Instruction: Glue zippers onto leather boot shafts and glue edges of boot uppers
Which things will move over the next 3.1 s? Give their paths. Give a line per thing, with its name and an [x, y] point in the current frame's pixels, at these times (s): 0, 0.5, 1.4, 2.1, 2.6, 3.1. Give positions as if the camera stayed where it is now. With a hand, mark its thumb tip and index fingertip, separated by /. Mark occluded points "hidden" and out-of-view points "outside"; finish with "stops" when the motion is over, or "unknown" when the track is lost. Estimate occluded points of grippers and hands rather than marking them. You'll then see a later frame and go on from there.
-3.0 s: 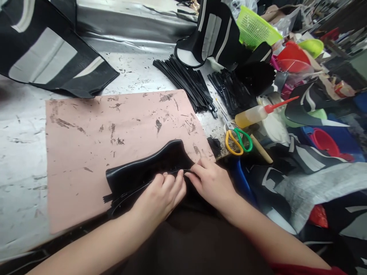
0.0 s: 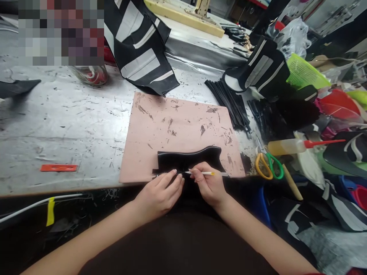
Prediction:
black leather boot upper with zipper: [189, 164] [189, 164] [189, 164] [189, 164] [189, 164] [190, 172]
thin white marking pen: [206, 173] [206, 173] [204, 178] [217, 180] [233, 184] [234, 145]
left hand: [175, 189]/[183, 182] [176, 189]/[184, 182] [176, 188]/[184, 180] [174, 188]/[184, 181] [176, 190]/[184, 182] [169, 178]/[162, 167]
right hand: [194, 170]/[191, 175] [196, 170]/[192, 176] [190, 174]/[187, 180] [204, 176]/[198, 178] [219, 176]/[211, 182] [218, 156]/[219, 155]

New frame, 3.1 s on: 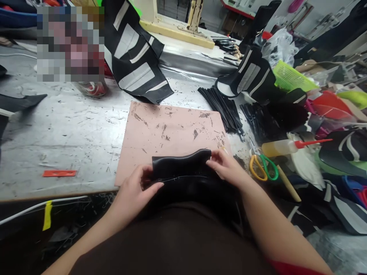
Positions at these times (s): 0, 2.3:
left hand: [161, 182]/[156, 172] [195, 197]/[202, 177]
right hand: [209, 159]/[212, 159] [199, 167]/[196, 162]

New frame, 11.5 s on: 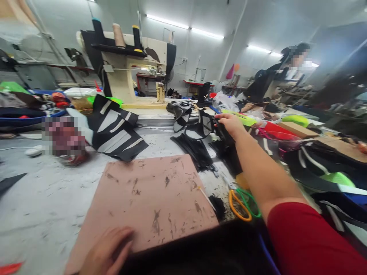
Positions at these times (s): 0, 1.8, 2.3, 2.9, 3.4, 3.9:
black zipper: hidden [163, 181] [149, 190] [139, 196] [147, 222] [161, 225]
black zipper: hidden hidden [164, 215] [211, 162] hidden hidden
right hand: [220, 122]/[217, 117] [207, 155]/[206, 150] [191, 236]/[183, 241] [202, 151]/[197, 152] [219, 154]/[219, 154] [156, 245]/[146, 236]

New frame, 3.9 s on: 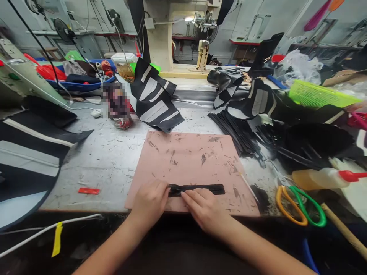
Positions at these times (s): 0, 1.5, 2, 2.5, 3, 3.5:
black leather boot upper with gold buckle: [32, 160] outside [4, 143] [187, 123] [189, 143] [180, 138]
left hand: [168, 188]/[168, 192] [11, 130]/[1, 134] outside [171, 131]/[166, 125] [169, 157]/[176, 159] [165, 150]/[170, 151]

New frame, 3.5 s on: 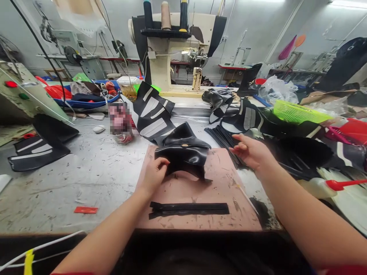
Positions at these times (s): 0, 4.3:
black zipper: [189, 209] [188, 217]
black leather boot upper with gold buckle: [183, 153] [183, 178]
left hand: [168, 164]/[173, 164] [180, 230]/[181, 207]
right hand: [232, 136]/[230, 142] [199, 209]/[200, 199]

